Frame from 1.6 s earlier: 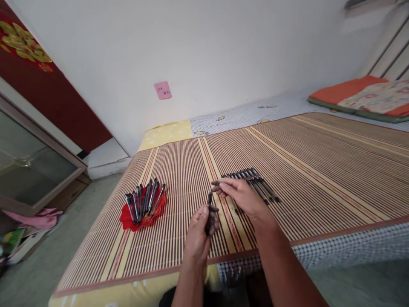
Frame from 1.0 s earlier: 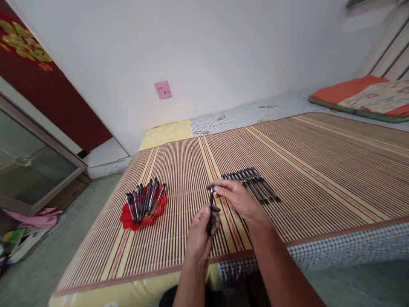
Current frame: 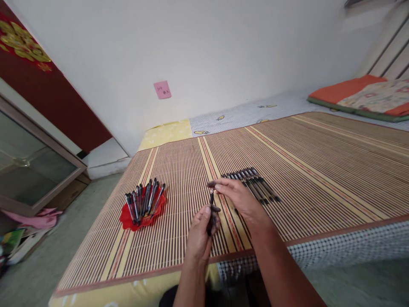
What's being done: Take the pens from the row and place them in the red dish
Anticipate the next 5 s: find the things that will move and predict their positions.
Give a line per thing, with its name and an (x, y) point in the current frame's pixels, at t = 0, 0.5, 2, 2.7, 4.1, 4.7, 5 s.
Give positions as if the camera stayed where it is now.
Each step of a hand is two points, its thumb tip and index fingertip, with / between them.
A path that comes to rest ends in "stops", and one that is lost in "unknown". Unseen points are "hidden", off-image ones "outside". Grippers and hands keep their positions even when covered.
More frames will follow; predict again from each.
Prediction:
black pen: (211, 213) (211, 214) (212, 213) (212, 213) (194, 210) (192, 209) (202, 207)
clear and black pen cap: hidden hidden hidden hidden (211, 197) (206, 196) (215, 179)
left hand: (209, 205)/(217, 210) (212, 206)/(217, 211) (212, 206)/(218, 212) (216, 209)/(212, 210) (197, 203)/(196, 208) (194, 205)/(193, 207) (203, 206)/(203, 205)
right hand: (214, 185)/(210, 186) (214, 187)/(209, 186) (214, 189)/(211, 189) (211, 192)/(213, 192) (214, 190)/(214, 186) (205, 200)/(203, 197) (212, 181)/(213, 179)

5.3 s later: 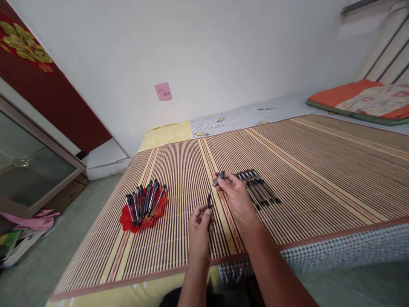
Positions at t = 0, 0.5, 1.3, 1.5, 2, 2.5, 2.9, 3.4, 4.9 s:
black pen: (208, 207) (207, 206) (199, 207) (167, 202) (152, 198) hidden hidden hidden hidden
clear and black pen cap: (220, 176) (208, 191) (198, 193) (167, 190) hidden hidden hidden hidden hidden
black pen: (235, 200) (235, 200) (235, 200) (235, 200) (235, 200) (235, 200) (235, 200) (233, 200) (200, 210)
left hand: (211, 209)/(211, 208) (211, 208)/(210, 207) (201, 209)/(201, 208) (169, 207)/(169, 205) (155, 199)/(156, 196) (148, 196)/(151, 198) (183, 200)/(184, 205) (187, 201)/(188, 205) (205, 203)/(204, 208)
right hand: (217, 179)/(217, 177) (208, 193)/(204, 189) (212, 185)/(209, 190) (211, 188)/(211, 191) (210, 192)/(209, 192) (204, 200)/(203, 203) (207, 204)/(204, 206) (236, 195)/(234, 198) (206, 207)/(205, 208)

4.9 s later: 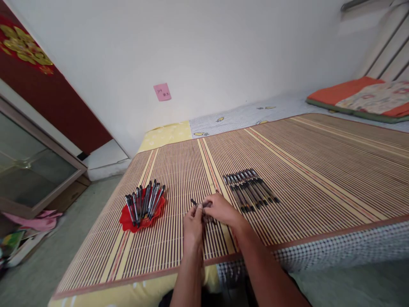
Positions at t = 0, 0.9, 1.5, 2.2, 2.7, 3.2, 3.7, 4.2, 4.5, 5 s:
black pen: (199, 210) (194, 209) (201, 211) (206, 212) (208, 212) (209, 210) (214, 209) (211, 213) stops
pen refill with tip: (209, 206) (207, 192) (212, 190) (222, 187) (223, 184) (222, 186) (218, 188) hidden hidden hidden
left hand: (203, 203)/(203, 208) (205, 203)/(205, 201) (213, 207)/(211, 205) (211, 204)/(216, 202) (215, 205)/(219, 202) (217, 206)/(220, 204) stops
right hand: (204, 207)/(204, 207) (207, 193)/(208, 192) (216, 181)/(212, 182) (230, 173)/(231, 175) (235, 170)/(236, 171) (228, 174)/(228, 175) (220, 181)/(219, 182) (216, 185)/(211, 187) (216, 187)/(209, 184) (214, 191)/(211, 189)

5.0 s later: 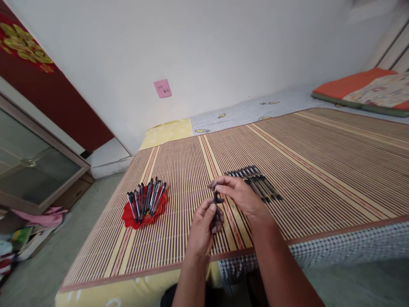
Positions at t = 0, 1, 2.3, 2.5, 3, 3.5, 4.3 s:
right hand: (216, 188)/(212, 186) (214, 188)/(213, 186) (216, 184)/(210, 181) (214, 187)/(212, 186) (216, 183)/(211, 182) (218, 177)/(215, 181) (217, 180)/(215, 184)

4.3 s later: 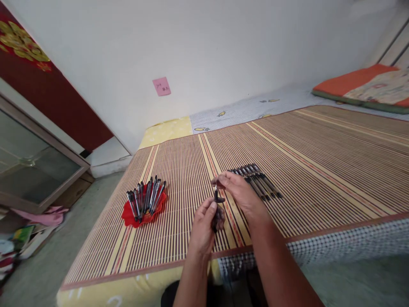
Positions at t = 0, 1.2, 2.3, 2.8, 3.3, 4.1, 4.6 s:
black pen: (215, 210) (189, 206) (196, 209) (197, 208) (201, 209) (207, 201) (209, 204)
clear and black pen cap: hidden hidden (223, 177) (216, 187) (216, 175) (208, 187) (208, 189)
left hand: (218, 202)/(220, 201) (193, 198)/(188, 199) (197, 199)/(194, 200) (200, 199)/(197, 200) (205, 199)/(205, 198) (213, 204)/(208, 200) (213, 205)/(208, 200)
right hand: (216, 178)/(214, 182) (212, 187)/(214, 181) (219, 186)/(217, 184) (218, 189)/(217, 188) (216, 176)/(215, 173) (208, 186)/(207, 181) (207, 191)/(207, 189)

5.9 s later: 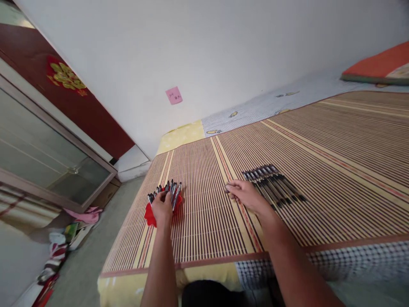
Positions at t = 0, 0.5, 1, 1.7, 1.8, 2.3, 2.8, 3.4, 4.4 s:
black pen: (258, 197) (258, 197) (253, 196) (247, 194) (245, 192) (228, 197) (221, 202) (215, 199) (216, 197)
pen refill with tip: hidden hidden hidden hidden hidden hidden hidden (223, 199) (223, 187)
left hand: (170, 192)/(170, 193) (192, 194)/(195, 206) (186, 194)/(188, 204) (184, 196)/(186, 204) (184, 197)/(186, 204) (199, 194)/(200, 202) (223, 202)/(222, 203) (225, 201)/(225, 199) (224, 200)/(223, 203)
right hand: (226, 187)/(225, 188) (210, 213)/(213, 214) (239, 191)/(235, 192) (254, 190)/(251, 192) (250, 192)/(249, 194) (231, 201)/(231, 197) (226, 203)/(226, 202) (217, 195)/(218, 195) (224, 178)/(224, 178)

